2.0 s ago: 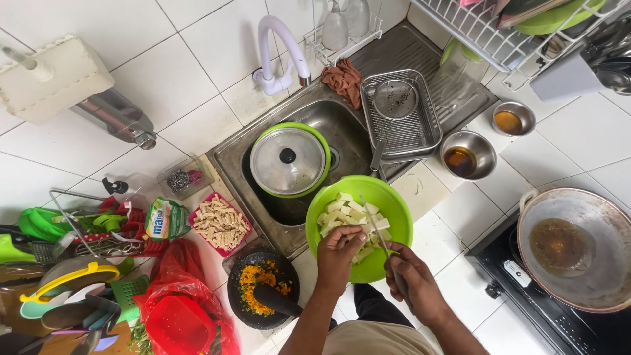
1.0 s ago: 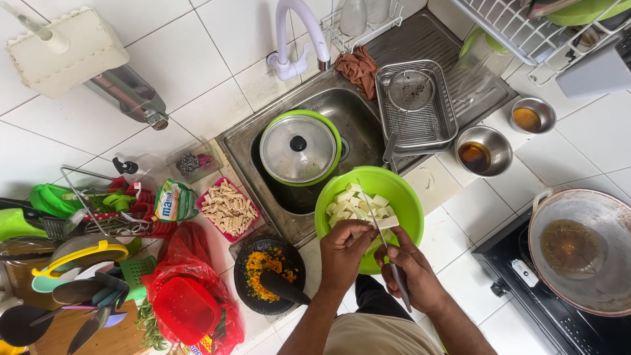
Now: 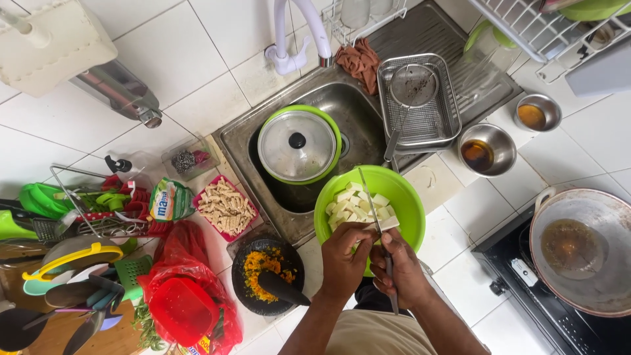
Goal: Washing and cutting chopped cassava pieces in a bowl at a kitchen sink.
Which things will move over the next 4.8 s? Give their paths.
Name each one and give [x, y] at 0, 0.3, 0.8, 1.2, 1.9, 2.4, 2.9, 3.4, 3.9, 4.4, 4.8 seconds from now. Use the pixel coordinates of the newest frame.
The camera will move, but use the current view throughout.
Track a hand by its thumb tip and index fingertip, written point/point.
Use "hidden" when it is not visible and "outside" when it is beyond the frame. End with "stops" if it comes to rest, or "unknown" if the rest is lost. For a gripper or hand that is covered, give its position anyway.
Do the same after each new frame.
kitchen knife with lilac handle: [381, 239] [376, 238] [369, 236] [376, 233] [418, 231] [422, 229] [379, 246] [378, 255] [378, 254] [375, 246] [371, 240]
white cassava slice: [381, 226] [376, 226] [370, 227] [361, 233] hidden hidden hidden hidden hidden hidden hidden
white cassava slice: hidden hidden hidden hidden hidden [372, 205] [365, 222] [363, 230] [362, 234] [363, 232] [361, 227]
left hand: [372, 235]/[373, 234] [368, 235]/[369, 235] [361, 233]/[360, 230] [358, 231]/[357, 231] [393, 222]/[387, 225] [378, 207]/[370, 202] [365, 226]/[365, 218] [362, 235]/[359, 231] [366, 239]/[360, 237] [365, 235]/[359, 234] [358, 228]/[357, 227]
right hand: [383, 232]/[377, 242] [378, 229]/[375, 241] [372, 228]/[365, 241] [382, 219]/[379, 251] [413, 209]/[399, 207] [424, 222]/[405, 219] [380, 241]/[370, 229] [380, 250]/[370, 236] [382, 248]/[382, 219] [378, 236]/[374, 220] [372, 229]/[371, 217]

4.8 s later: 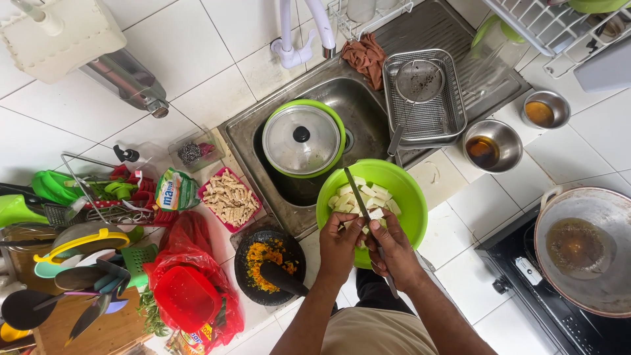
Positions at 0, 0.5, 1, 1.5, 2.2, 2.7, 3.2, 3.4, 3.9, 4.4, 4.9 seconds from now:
kitchen knife with lilac handle: [372, 232] [372, 235] [376, 236] [391, 230] [446, 207] [433, 197] [436, 185] [435, 181] [430, 179] stops
pile of chopped cassava: [364, 205] [364, 205] [364, 205] [364, 205] [364, 205] [366, 206] [367, 205] [367, 205] [357, 207] [349, 222] [351, 217]
left hand: [360, 219]/[359, 219] [362, 226]/[358, 226] [367, 233]/[361, 234] [350, 220]/[349, 218] [348, 221]/[351, 211] [323, 212]/[324, 205] [326, 216]/[326, 206] [326, 217]/[324, 203] [329, 224]/[312, 198] stops
right hand: [373, 220]/[373, 209] [371, 218]/[368, 235] [381, 220]/[373, 245] [392, 204]/[379, 235] [441, 210]/[451, 204] [423, 208]/[435, 192] [435, 198]/[437, 184] [435, 190]/[433, 178] [357, 191]/[372, 181] [335, 194]/[345, 207] [345, 199]/[350, 200]

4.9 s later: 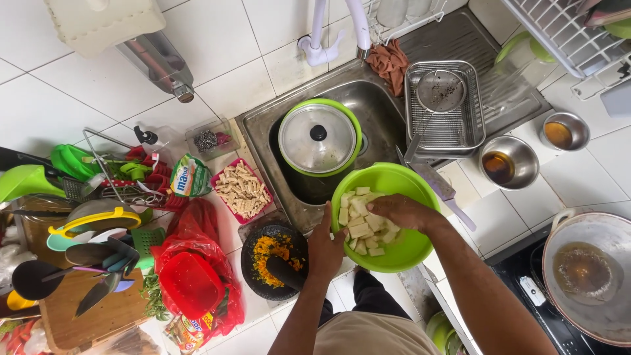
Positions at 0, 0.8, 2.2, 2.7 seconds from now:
right hand: [362, 204]/[365, 205] [348, 212]/[351, 215] [365, 204]/[358, 212] [370, 198]/[364, 204]

